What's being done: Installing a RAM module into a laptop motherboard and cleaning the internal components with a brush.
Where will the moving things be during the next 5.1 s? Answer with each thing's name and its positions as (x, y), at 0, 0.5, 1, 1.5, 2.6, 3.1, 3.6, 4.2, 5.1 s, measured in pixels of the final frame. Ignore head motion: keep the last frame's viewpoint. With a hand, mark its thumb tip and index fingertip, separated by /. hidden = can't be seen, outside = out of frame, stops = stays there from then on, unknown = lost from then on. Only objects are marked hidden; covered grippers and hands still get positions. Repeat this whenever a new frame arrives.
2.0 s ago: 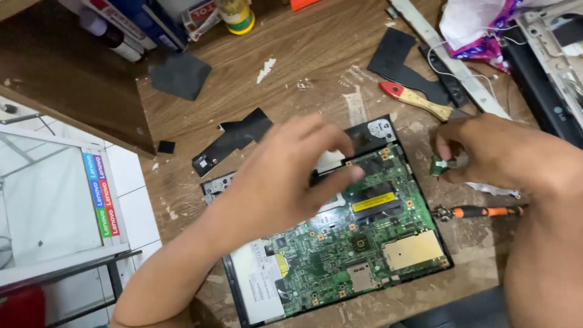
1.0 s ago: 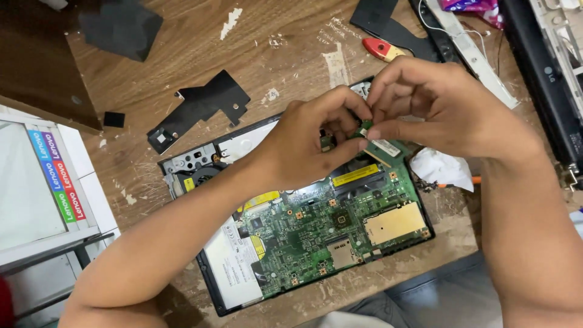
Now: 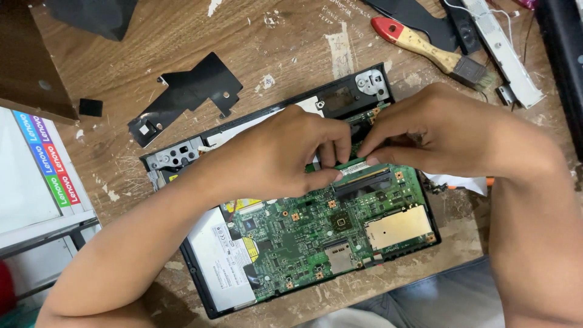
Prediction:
green RAM module: (359, 169) (361, 166) (378, 165) (359, 170) stops
left hand: (339, 180)/(343, 170) (363, 158)/(353, 140) (356, 176)/(368, 127) (345, 182)/(339, 174) (344, 179)/(330, 180) (342, 176)/(331, 177) (341, 176)/(334, 172) (332, 181)/(336, 164) (337, 185)/(346, 158)
right hand: (371, 161)/(361, 161) (370, 167)/(369, 164) (398, 145)/(376, 160) (381, 160)/(369, 155) (383, 161)/(368, 162) (381, 159)/(372, 163) (380, 158)/(361, 151) (386, 157)/(382, 150) (393, 149)/(376, 155)

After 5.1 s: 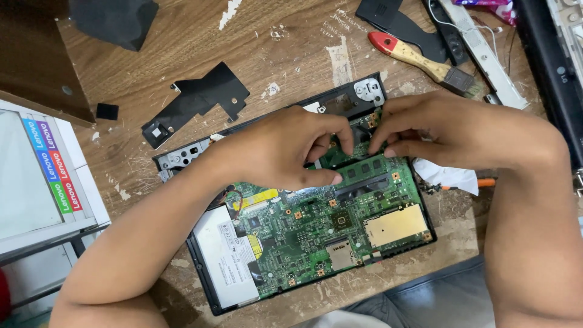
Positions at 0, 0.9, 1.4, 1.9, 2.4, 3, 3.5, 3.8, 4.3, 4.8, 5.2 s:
left hand: (337, 183)/(345, 158) (335, 172)/(339, 165) (333, 171)/(339, 157) (331, 167)/(340, 158) (334, 183)/(342, 159) (333, 173)/(343, 161) (331, 172)/(342, 159) (333, 183)/(342, 158) (327, 183)/(347, 159) (338, 176)/(342, 153) (335, 176)/(341, 152)
right hand: (389, 151)/(373, 157) (378, 153)/(374, 154) (379, 151)/(380, 151) (378, 146)/(372, 149) (379, 162)/(373, 152) (381, 154)/(370, 151) (380, 151)/(369, 147) (380, 161)/(370, 149) (385, 147)/(365, 145) (379, 155)/(373, 147) (381, 153)/(372, 148)

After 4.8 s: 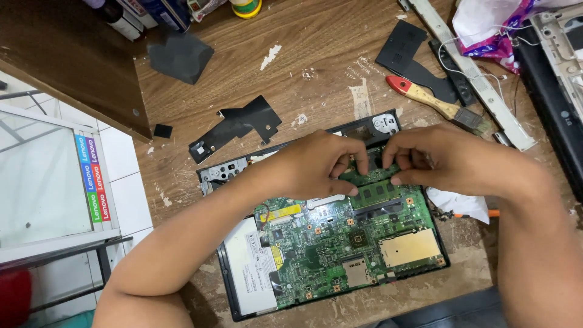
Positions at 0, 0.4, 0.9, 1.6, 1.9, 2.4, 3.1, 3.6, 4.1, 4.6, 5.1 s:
left hand: (356, 197)/(361, 176) (354, 197)/(360, 176) (350, 203)/(360, 181) (353, 203)/(362, 184) (355, 195)/(357, 195) (354, 194)/(353, 189) (352, 203)/(356, 186) stops
right hand: (395, 180)/(389, 174) (397, 179)/(389, 175) (395, 188)/(390, 179) (400, 177)/(384, 177) (399, 177)/(387, 185) (397, 176)/(387, 170) (394, 185)/(388, 176) (402, 175)/(384, 179) (396, 178)/(389, 174) stops

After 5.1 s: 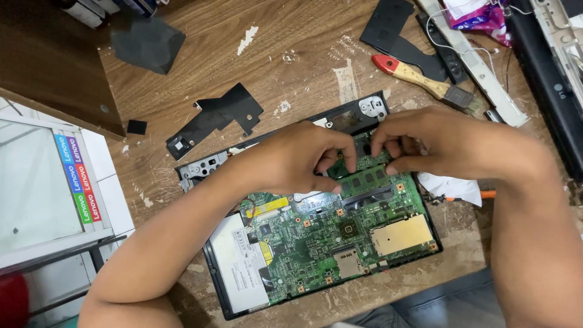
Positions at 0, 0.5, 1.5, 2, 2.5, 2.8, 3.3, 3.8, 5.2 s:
left hand: (338, 196)/(347, 174) (341, 189)/(348, 174) (353, 162)/(346, 162) (352, 172)/(347, 166) (346, 180)/(346, 167) (343, 192)/(347, 167) (344, 193)/(349, 169) (340, 183)/(349, 167) (341, 195)/(350, 170)
right hand: (387, 169)/(378, 162) (382, 169)/(379, 164) (363, 175)/(344, 112) (358, 175)/(344, 122) (370, 168)/(353, 128) (385, 181)/(353, 131) (389, 174)/(359, 138) (386, 163)/(360, 134) (385, 175)/(359, 143)

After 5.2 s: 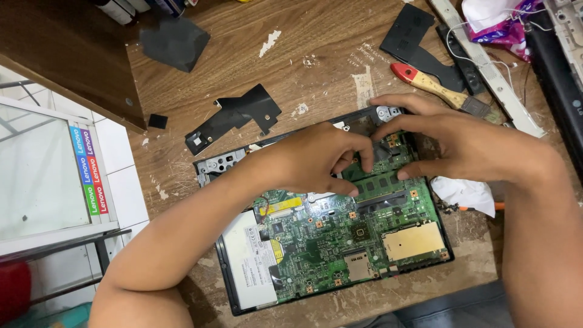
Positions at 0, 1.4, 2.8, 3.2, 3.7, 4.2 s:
left hand: (354, 197)/(364, 174) (342, 184)/(362, 174) (355, 190)/(364, 175) (354, 187)/(364, 173) (353, 186)/(363, 171) (355, 194)/(363, 172)
right hand: (400, 180)/(375, 147) (408, 171)/(381, 147) (404, 169)/(378, 147) (400, 170)/(380, 146) (396, 172)/(378, 146) (406, 186)/(381, 145)

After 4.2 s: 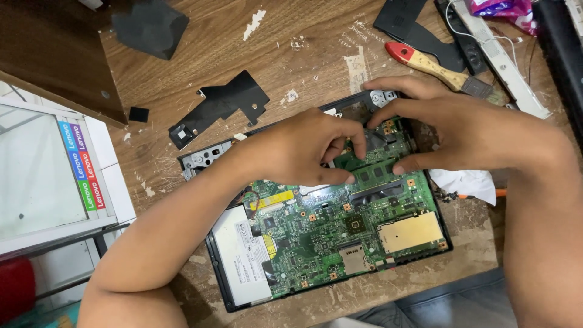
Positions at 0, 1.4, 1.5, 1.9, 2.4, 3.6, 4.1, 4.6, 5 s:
right hand: (403, 175)/(376, 132) (404, 170)/(374, 134) (406, 171)/(375, 133) (404, 168)/(372, 135) stops

